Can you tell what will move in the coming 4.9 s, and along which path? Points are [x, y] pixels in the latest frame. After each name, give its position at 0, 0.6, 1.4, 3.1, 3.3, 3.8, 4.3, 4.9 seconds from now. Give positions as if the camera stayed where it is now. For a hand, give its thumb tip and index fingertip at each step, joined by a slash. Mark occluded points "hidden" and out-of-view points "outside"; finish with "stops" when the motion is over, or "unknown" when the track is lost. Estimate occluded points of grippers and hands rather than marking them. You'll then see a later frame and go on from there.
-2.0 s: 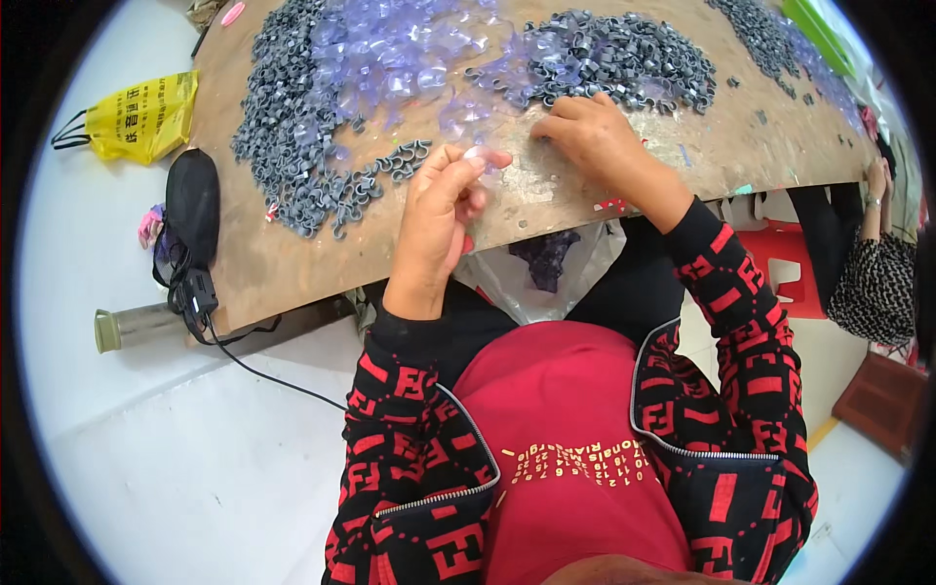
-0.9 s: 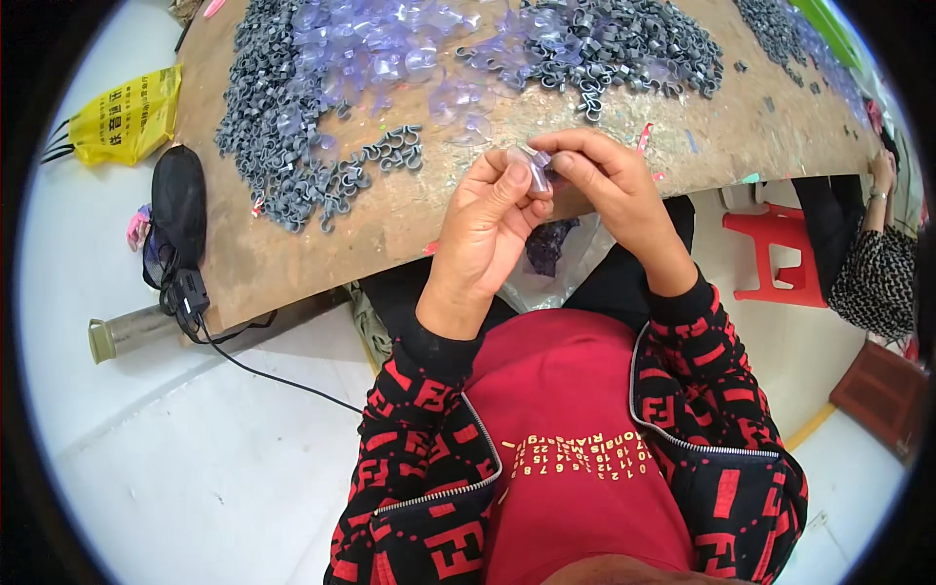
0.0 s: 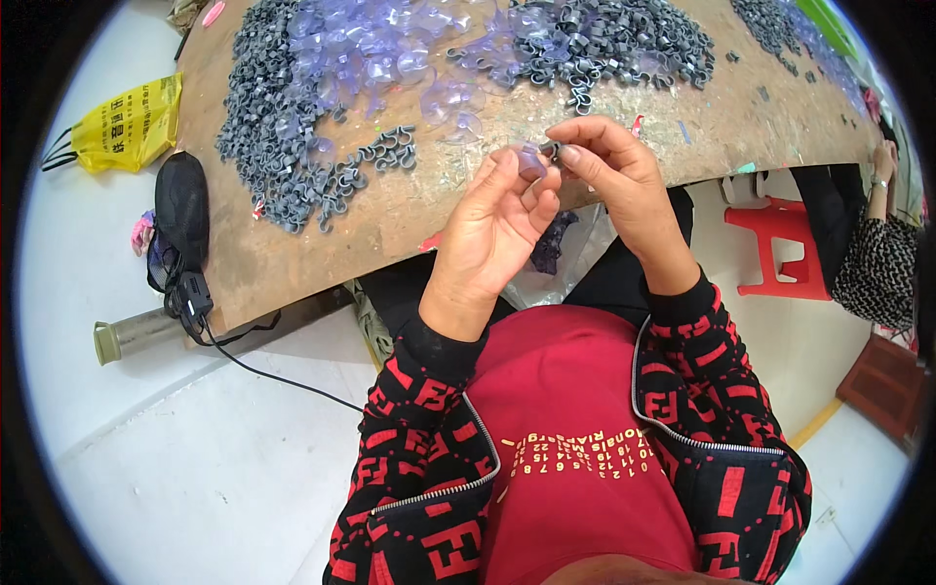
translucent purple suction cup: [529, 162] [536, 179] [524, 188] hidden [518, 178] [510, 178] [511, 176] [525, 173]
small gray plastic clip: [551, 151] [554, 160] [553, 174] [530, 159] [532, 166] [529, 171] [526, 170] [539, 164]
left hand: [494, 154]/[513, 143] [526, 170]/[528, 154] [523, 184]/[532, 176] [504, 183]/[518, 176] [509, 186]/[529, 169] [510, 193]/[503, 161] [513, 180]/[509, 165] [521, 177]/[520, 167]
right hand: [566, 155]/[551, 135] [566, 173]/[556, 142] [565, 186]/[553, 155] [543, 160]/[530, 140] [542, 165]/[534, 149] [540, 173]/[537, 157] [536, 175]/[531, 160] [544, 175]/[534, 156]

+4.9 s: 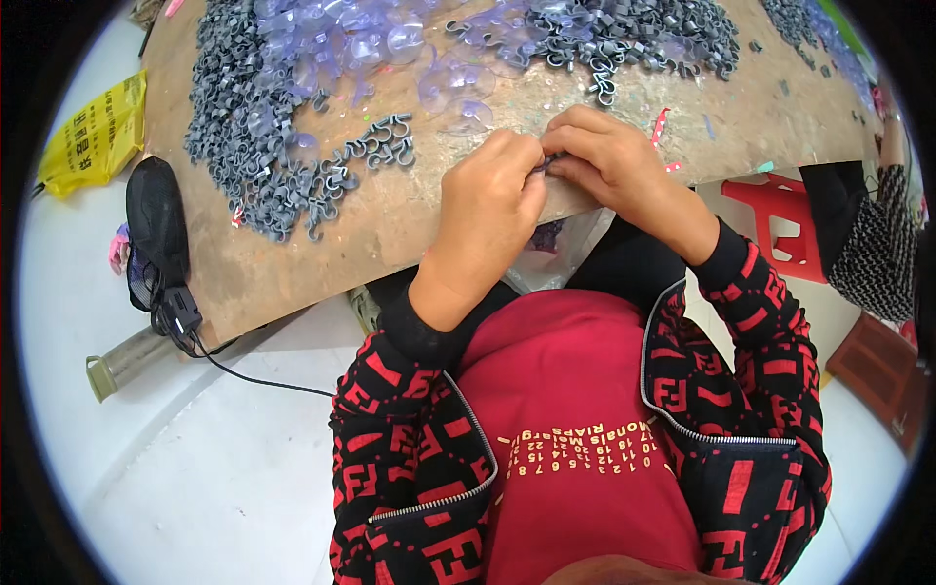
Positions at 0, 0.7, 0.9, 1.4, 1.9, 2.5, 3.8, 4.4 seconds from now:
translucent purple suction cup: [475, 113] [475, 113] [475, 113] [460, 86] [552, 140] [561, 188] stops
small gray plastic clip: hidden [614, 88] [600, 86] [599, 86] [572, 116] [582, 180] [590, 180] [577, 183]
small gray plastic clip: hidden hidden hidden [585, 84] [571, 102] [551, 130] stops
left hand: [534, 173]/[534, 163] [567, 280]/[576, 248] [513, 201]/[510, 176] [458, 114]/[447, 100] [538, 141]/[539, 135] [529, 165]/[532, 165] [564, 195]/[551, 168] [567, 199]/[553, 175]
right hand: [558, 168]/[548, 148] [605, 100]/[601, 76] [599, 96]/[597, 77] [600, 96]/[600, 83] [588, 129]/[568, 95] [595, 196]/[588, 154] [596, 194]/[602, 170] [594, 187]/[595, 178]

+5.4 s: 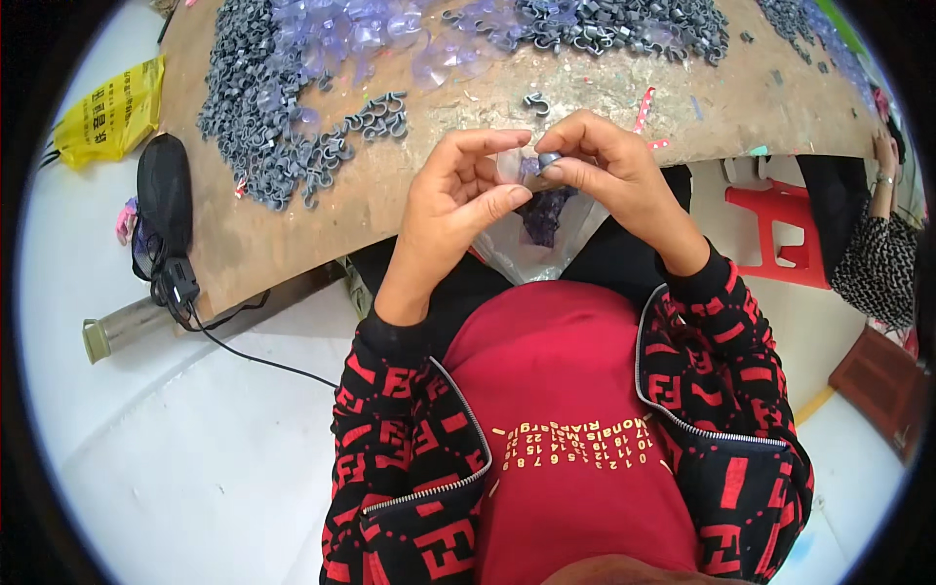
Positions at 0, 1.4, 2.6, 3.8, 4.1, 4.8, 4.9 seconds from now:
translucent purple suction cup: [518, 167] [511, 162] [512, 159] [519, 165] [518, 164] [518, 163] [534, 205]
small gray plastic clip: [548, 161] [528, 162] [528, 157] [535, 159] [534, 159] [532, 160] [548, 203]
left hand: [522, 190]/[509, 138] [515, 173]/[511, 154] [519, 177]/[510, 150] [519, 170]/[515, 158] [516, 164]/[522, 157] [517, 184]/[509, 161] [532, 225]/[528, 197]
right hand: [552, 167]/[543, 152] [540, 166]/[537, 149] [539, 159]/[537, 147] [544, 168]/[539, 152] [543, 166]/[536, 146] [551, 158]/[541, 137] [560, 137]/[555, 120]

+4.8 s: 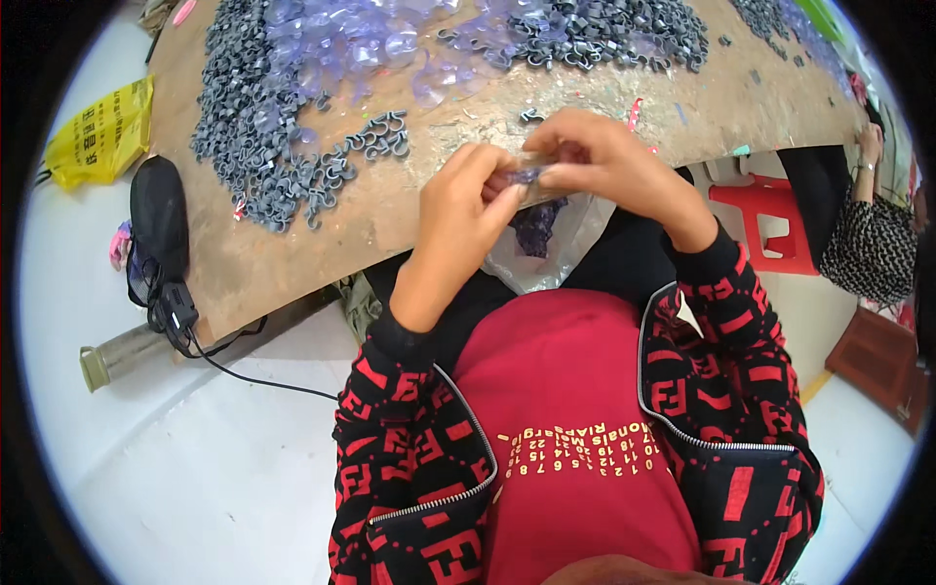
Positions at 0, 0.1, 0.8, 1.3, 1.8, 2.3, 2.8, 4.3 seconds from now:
translucent purple suction cup: [519, 177] [537, 217] hidden hidden hidden hidden hidden hidden
small gray plastic clip: [532, 174] [550, 214] hidden hidden hidden hidden hidden hidden
small gray plastic clip: [531, 117] [531, 117] [551, 104] [567, 94] [556, 134] [574, 136] [570, 143] hidden
translucent purple suction cup: hidden hidden hidden [493, 126] [530, 140] [535, 148] [547, 157] [552, 205]
left hand: [519, 197]/[511, 175] [535, 236]/[531, 210] [426, 89]/[413, 73] [489, 124]/[486, 112] [524, 142]/[525, 119] [525, 146]/[531, 136] [538, 153]/[543, 147] [547, 204]/[558, 212]
right hand: [551, 171]/[540, 151] [558, 150]/[552, 134] [544, 134]/[539, 119] [575, 101]/[561, 80] [566, 144]/[554, 114] [587, 141]/[574, 108] [580, 158]/[572, 127] [584, 205]/[574, 196]

